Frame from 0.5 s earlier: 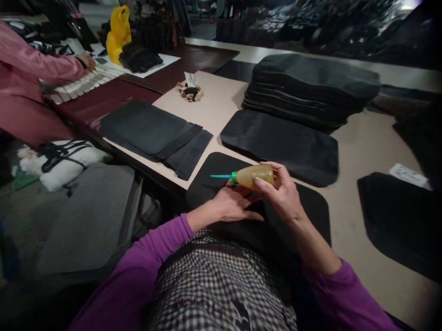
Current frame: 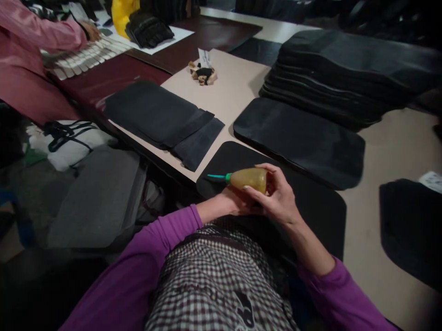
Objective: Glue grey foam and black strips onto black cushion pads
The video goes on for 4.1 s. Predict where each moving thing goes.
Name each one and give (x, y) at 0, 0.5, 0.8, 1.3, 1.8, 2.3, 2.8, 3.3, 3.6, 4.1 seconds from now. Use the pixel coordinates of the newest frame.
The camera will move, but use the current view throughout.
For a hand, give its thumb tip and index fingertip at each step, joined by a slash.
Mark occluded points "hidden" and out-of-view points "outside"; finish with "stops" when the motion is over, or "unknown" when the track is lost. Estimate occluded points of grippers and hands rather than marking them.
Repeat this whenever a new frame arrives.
amber glue bottle with green nozzle: (247, 179) (238, 176) (250, 160) (299, 169) (419, 241) outside outside (306, 253) (262, 217) (236, 190)
left hand: (266, 206)/(267, 187) (261, 203)/(268, 188) (271, 216)/(271, 188) (272, 213)/(274, 190) (267, 209)/(274, 190) (265, 208)/(274, 189) (265, 208)/(272, 188) (269, 185)/(271, 172) (271, 171)/(270, 167) (266, 149)/(266, 156)
right hand: (243, 189)/(255, 168) (234, 185)/(240, 166) (244, 165)/(254, 149) (290, 171)/(309, 160) (401, 237)/(441, 240) outside outside (304, 260)/(314, 243) (257, 221)/(268, 207) (229, 193)/(243, 181)

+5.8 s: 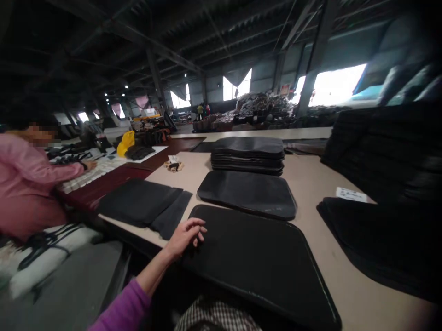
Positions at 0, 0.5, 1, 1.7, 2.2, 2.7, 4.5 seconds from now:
grey speckled foam sheet: (76, 290) (76, 290) (76, 290) (76, 290) (39, 309) (43, 304) (177, 297)
left hand: (203, 225)/(205, 223) (156, 219)/(159, 214) (133, 226)/(133, 217) (92, 319)/(90, 319) (90, 321)/(95, 316) (82, 304)/(76, 302) (133, 230)/(120, 184)

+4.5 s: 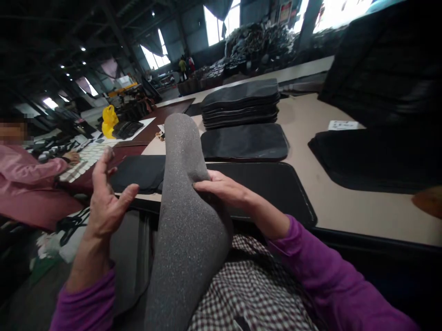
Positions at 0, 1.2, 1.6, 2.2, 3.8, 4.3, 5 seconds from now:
grey speckled foam sheet: (188, 225) (184, 239) (209, 199) (255, 198) (245, 188) (244, 190) (241, 184)
left hand: (137, 188)/(109, 152) (143, 141)/(143, 137) (146, 128)/(147, 127) (183, 192)/(181, 189) (197, 179)/(192, 183) (196, 178)/(190, 183) (196, 182)/(190, 182)
right hand: (193, 189)/(187, 187) (251, 203)/(237, 187) (298, 205)/(273, 200) (321, 232)/(318, 226) unknown

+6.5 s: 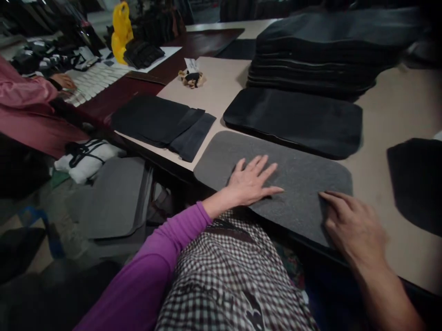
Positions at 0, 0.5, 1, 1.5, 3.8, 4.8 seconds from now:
left hand: (277, 190)/(271, 164) (226, 187)/(216, 165) (247, 179)/(252, 162) (246, 179)/(251, 162) (249, 182)/(257, 164) unknown
right hand: (328, 206)/(320, 194) (328, 204)/(322, 194) (370, 212)/(347, 198) (292, 209)/(299, 196) (373, 193)/(358, 185) (342, 162)/(339, 162)

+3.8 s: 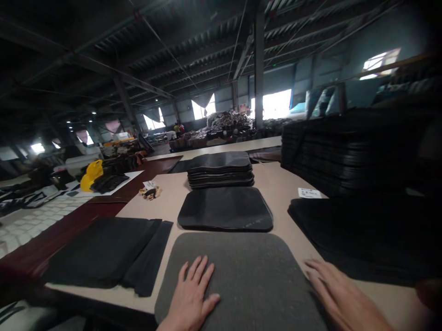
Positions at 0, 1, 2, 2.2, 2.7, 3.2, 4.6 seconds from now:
right hand: (296, 267)/(287, 261) (270, 239)/(269, 238) (257, 247)/(255, 236) (253, 261)/(257, 244) (247, 293)/(251, 264) outside (295, 295)/(288, 265)

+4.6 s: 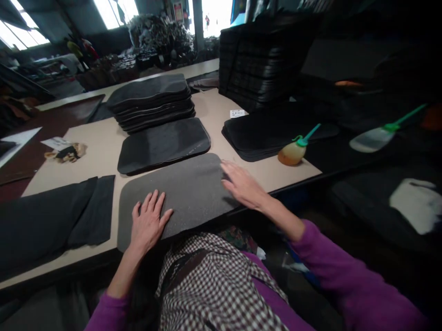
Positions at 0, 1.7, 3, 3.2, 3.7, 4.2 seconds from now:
amber glue bottle with green nozzle: (292, 153) (227, 164) (142, 180) (148, 172) (184, 161) (219, 151)
right hand: (221, 182)/(219, 167) (208, 180)/(209, 159) (129, 185)/(142, 171) (135, 177)/(148, 164) unknown

